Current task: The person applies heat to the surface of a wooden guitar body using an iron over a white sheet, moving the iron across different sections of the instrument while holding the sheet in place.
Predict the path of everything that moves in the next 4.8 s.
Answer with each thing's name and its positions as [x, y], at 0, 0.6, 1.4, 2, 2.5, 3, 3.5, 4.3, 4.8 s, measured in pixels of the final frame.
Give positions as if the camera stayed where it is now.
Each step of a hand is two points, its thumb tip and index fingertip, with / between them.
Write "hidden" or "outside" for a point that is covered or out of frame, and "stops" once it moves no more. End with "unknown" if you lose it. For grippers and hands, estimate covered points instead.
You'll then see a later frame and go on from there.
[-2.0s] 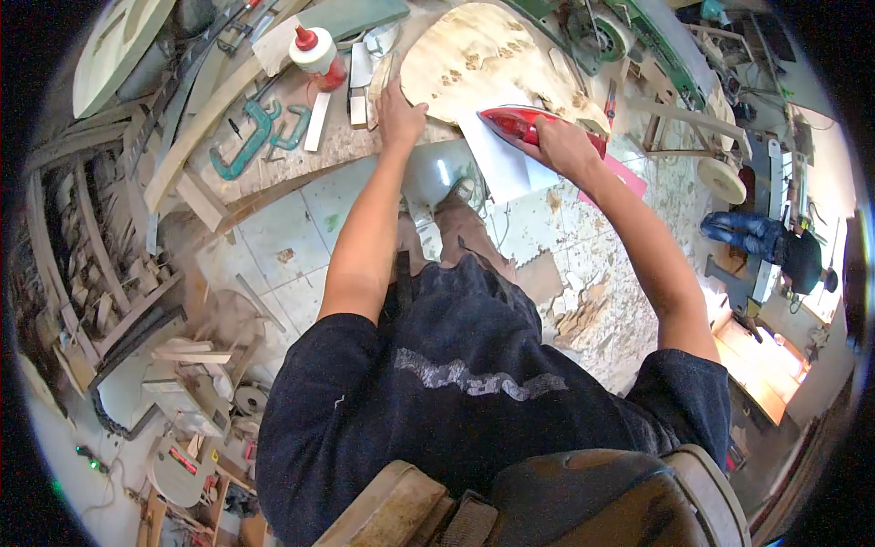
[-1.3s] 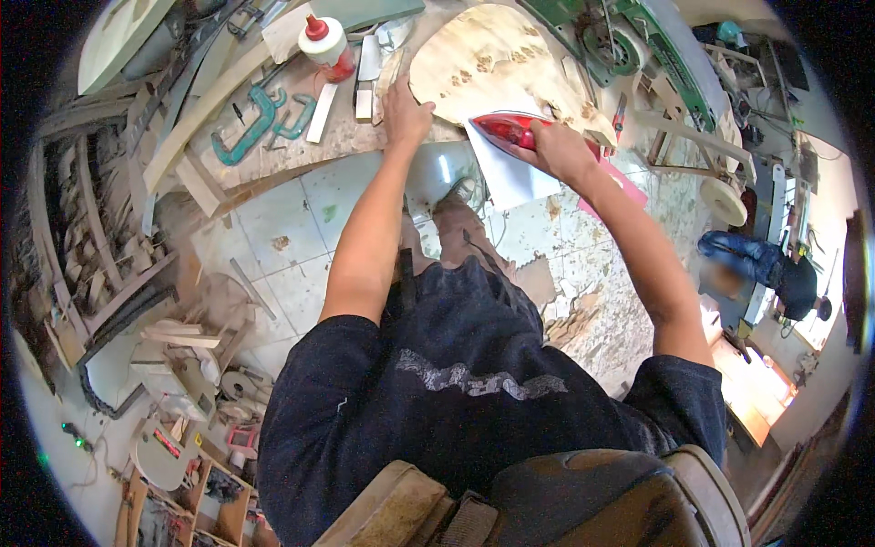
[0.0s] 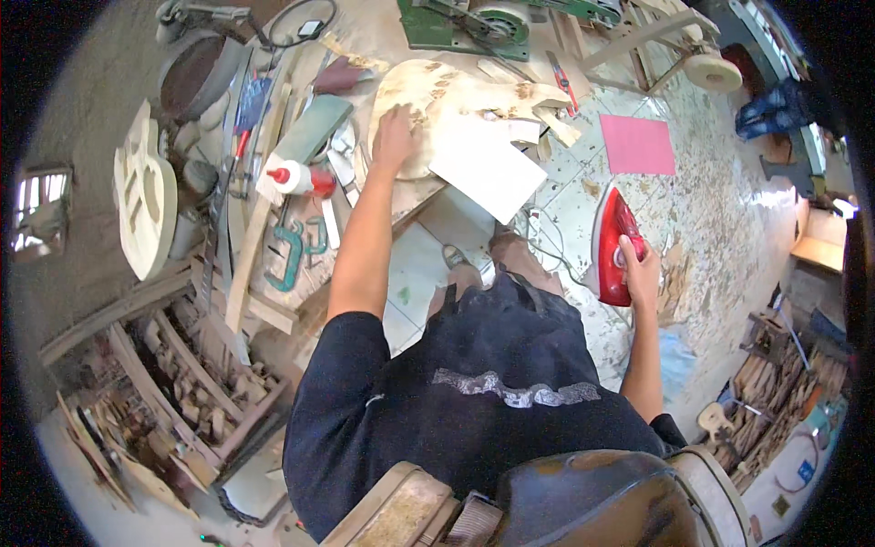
red clothes iron: [618, 246] [635, 257] [637, 231] [631, 236] [629, 253] [618, 247] [570, 210] [579, 192] [587, 207]
white paper sheet: [488, 168] [488, 174] [507, 172] [507, 177] [503, 159] [474, 124] [481, 126] [501, 176] [496, 187]
burl-veneered wooden guitar body: [448, 115] [455, 118] [441, 145] [430, 176] [427, 174] [417, 166] stops
left hand: [419, 127]/[407, 106] [480, 123]/[475, 89] [474, 126]/[455, 98] [456, 139]/[429, 119] [443, 134]/[408, 124] [411, 121]/[375, 123] [450, 158]/[438, 147] [482, 200]/[476, 199] [474, 168]/[466, 166]
right hand: [624, 237]/[622, 247] [644, 250]/[641, 265] [643, 222]/[642, 234] [638, 227]/[637, 239] [638, 245]/[636, 251] [625, 238]/[624, 247] [572, 203]/[583, 213] [583, 192]/[592, 196] [590, 205]/[598, 210]

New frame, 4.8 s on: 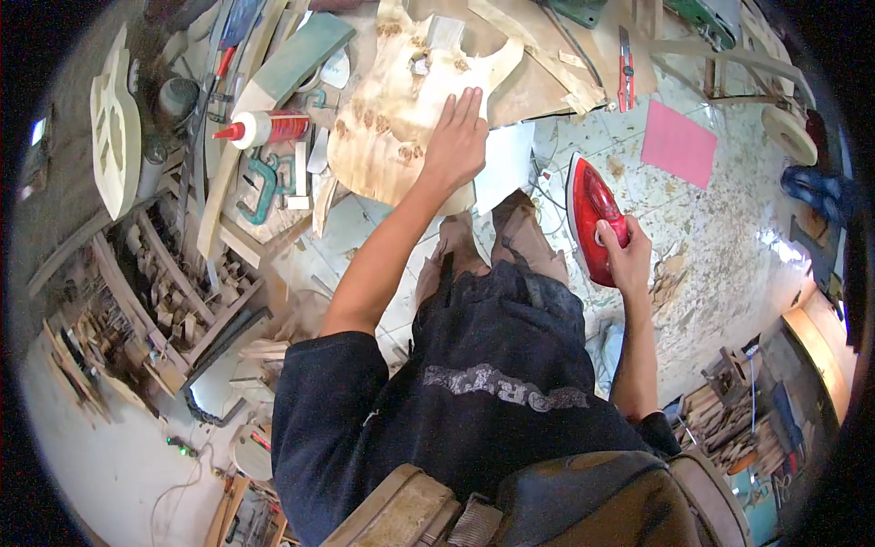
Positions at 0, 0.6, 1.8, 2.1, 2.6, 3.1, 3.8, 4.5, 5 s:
red clothes iron: [597, 220] [569, 211] [527, 159] [521, 139] [528, 156] [529, 133] [539, 142] [531, 127] [530, 133]
white paper sheet: [500, 164] [484, 140] [485, 123] stops
left hand: [482, 133]/[474, 127] [448, 110]/[435, 115] [444, 104]/[435, 111] [441, 108]/[435, 112] [442, 106]/[434, 111] [441, 106]/[433, 111] [440, 105]/[432, 111] stops
right hand: [601, 222]/[609, 226] [571, 209]/[587, 216] [517, 140]/[545, 150] [511, 126]/[544, 137] [517, 136]/[548, 146] [518, 119]/[551, 127] [524, 125]/[554, 123] [514, 115]/[546, 111] [516, 121]/[545, 117]

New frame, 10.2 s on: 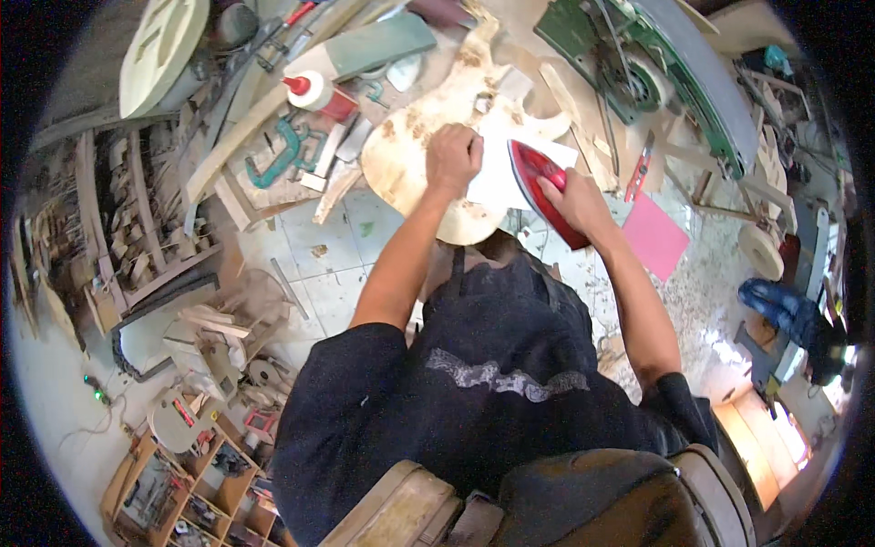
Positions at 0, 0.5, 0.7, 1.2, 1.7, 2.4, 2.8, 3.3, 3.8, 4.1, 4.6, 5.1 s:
red clothes iron: [547, 191] [549, 205] [551, 194] [554, 188] [550, 203] [570, 188] [560, 205] [552, 194] [553, 189] [554, 180] [594, 245] [614, 303]
left hand: [480, 141]/[473, 145] [480, 140]/[474, 143] [481, 141]/[475, 144] [482, 138]/[475, 142] [480, 140]/[473, 144] [478, 139]/[471, 143] [479, 139]/[473, 143] [480, 139]/[472, 142] [484, 139]/[477, 142] [482, 136]/[475, 140] [494, 140]/[481, 137] [480, 201]/[466, 167]
right hand: [542, 184]/[565, 190] [544, 188]/[564, 192] [546, 180]/[566, 186] [549, 179]/[569, 184] [546, 186]/[567, 191] [565, 182]/[580, 187] [554, 190]/[574, 198] [549, 182]/[569, 182] [547, 181]/[566, 181] [546, 175]/[566, 179] [604, 236]/[608, 241] [629, 301]/[626, 307]

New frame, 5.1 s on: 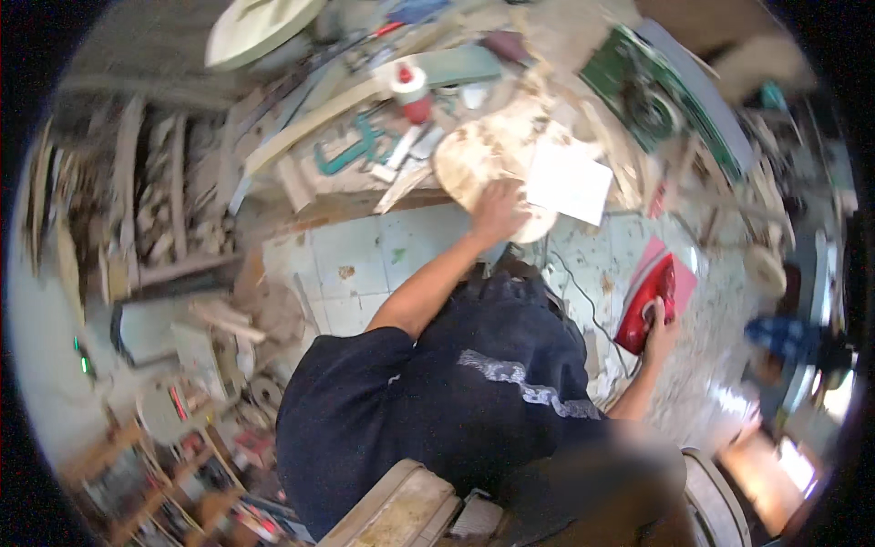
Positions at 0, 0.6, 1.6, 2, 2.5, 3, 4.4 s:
red clothes iron: [647, 304] [626, 338] [623, 303] [612, 296] [621, 296] [626, 293] [625, 290]
white paper sheet: [569, 181] [570, 183] [545, 232] [494, 158] [515, 137] [509, 139] [511, 129]
left hand: [530, 212]/[520, 182] [541, 179]/[522, 167] [510, 218]/[502, 215] [451, 152]/[445, 157] [497, 167]/[484, 143] [566, 203]/[566, 162] [504, 152]/[486, 126]
right hand: [660, 299]/[657, 308] [636, 338]/[631, 342] [628, 304]/[626, 308] [617, 299]/[618, 306] [625, 297]/[624, 304] [631, 294]/[630, 301] [630, 291]/[629, 297]

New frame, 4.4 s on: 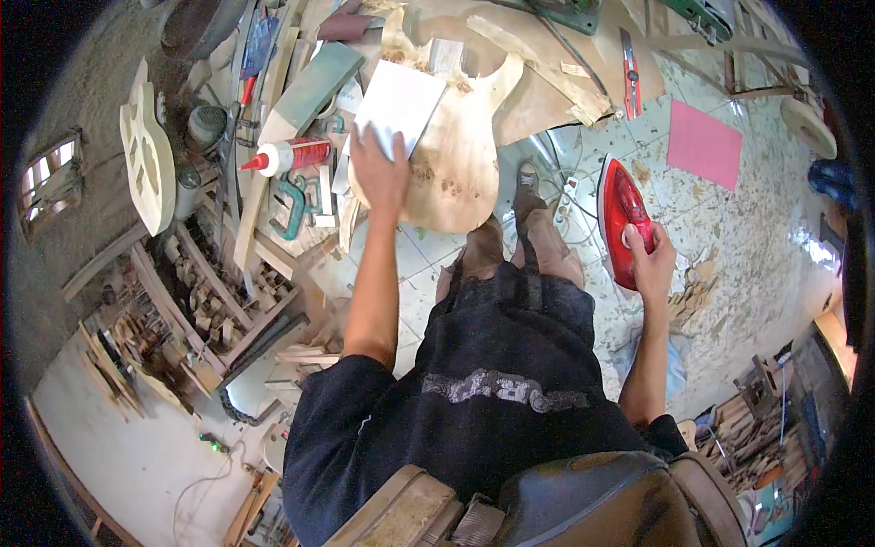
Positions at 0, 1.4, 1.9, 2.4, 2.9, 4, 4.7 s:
red clothes iron: [626, 223] [484, 116] [484, 110] [477, 110] [485, 107] [468, 123] [460, 140]
white paper sheet: [396, 112] [455, 134] stops
left hand: [408, 137]/[376, 123] [407, 155]/[398, 141] [398, 157]/[394, 143] stops
right hand: [630, 226]/[637, 227] [467, 103]/[508, 100] [466, 98]/[507, 96] [461, 100]/[502, 94] [470, 97]/[511, 95] [456, 113]/[496, 106] [451, 133]/[492, 124]

